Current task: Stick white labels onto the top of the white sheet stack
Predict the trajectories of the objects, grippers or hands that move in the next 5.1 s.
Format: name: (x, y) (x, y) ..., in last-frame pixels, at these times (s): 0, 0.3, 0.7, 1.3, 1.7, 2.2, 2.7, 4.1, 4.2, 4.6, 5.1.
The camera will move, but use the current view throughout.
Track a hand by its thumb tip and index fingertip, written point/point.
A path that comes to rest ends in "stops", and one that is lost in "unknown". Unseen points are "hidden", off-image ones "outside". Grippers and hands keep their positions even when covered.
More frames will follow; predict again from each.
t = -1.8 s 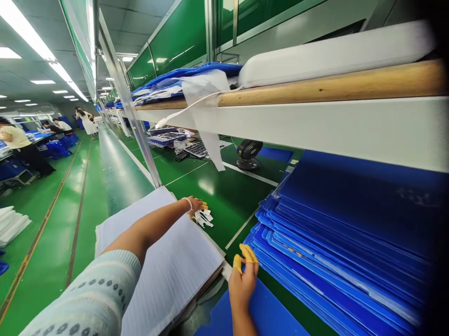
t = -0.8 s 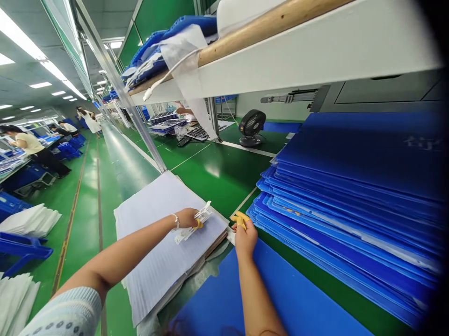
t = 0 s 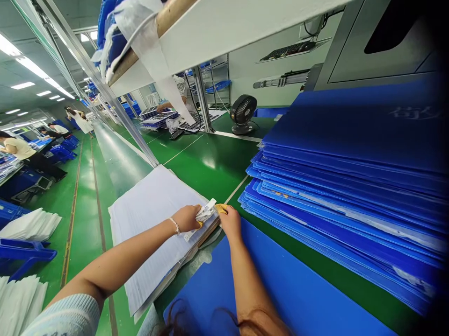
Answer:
bunch of white labels: (202, 216) (199, 209) (200, 211) (202, 210) (203, 214) (195, 203) (185, 198) (186, 201) (180, 199) (176, 201) (181, 204)
left hand: (199, 225)/(199, 217) (196, 220)/(196, 215) (194, 222)/(194, 215) (194, 222)/(194, 214) (195, 226)/(196, 216) (192, 214)/(191, 212) (181, 203)/(187, 201) (180, 206)/(186, 205) (179, 204)/(183, 202) (178, 203)/(179, 205) (177, 209)/(179, 205)

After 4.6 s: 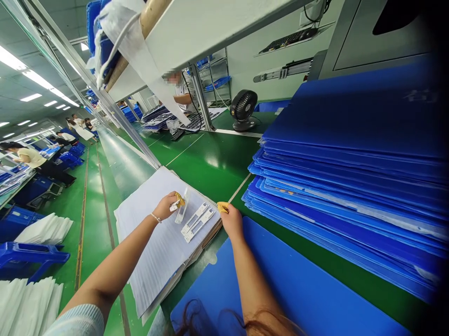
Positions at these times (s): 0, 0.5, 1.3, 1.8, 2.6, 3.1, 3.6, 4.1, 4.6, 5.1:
bunch of white labels: (178, 203) (183, 205) (190, 199) (183, 202) (181, 203) (174, 202) (172, 201) (179, 203) (172, 188) (170, 186)
white slotted label: (182, 208) (184, 210) (189, 216) stops
white slotted label: hidden hidden hidden hidden hidden (176, 212) (178, 210) (186, 212) stops
left hand: (181, 204)/(182, 206) (180, 210)/(182, 206) (189, 205)/(191, 198) (180, 210)/(180, 204) (176, 207)/(181, 205) (167, 207)/(176, 203) (171, 209)/(175, 206) (178, 210)/(183, 208) (170, 194)/(174, 191) (175, 185)/(177, 186)

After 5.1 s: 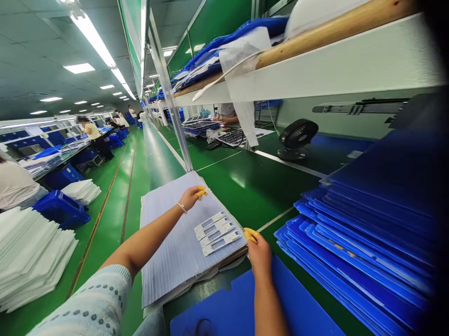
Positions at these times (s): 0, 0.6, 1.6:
bunch of white labels: (202, 191) (201, 211) (204, 217)
left hand: (206, 192)/(206, 193) (198, 210)/(201, 205) (181, 262)/(187, 259)

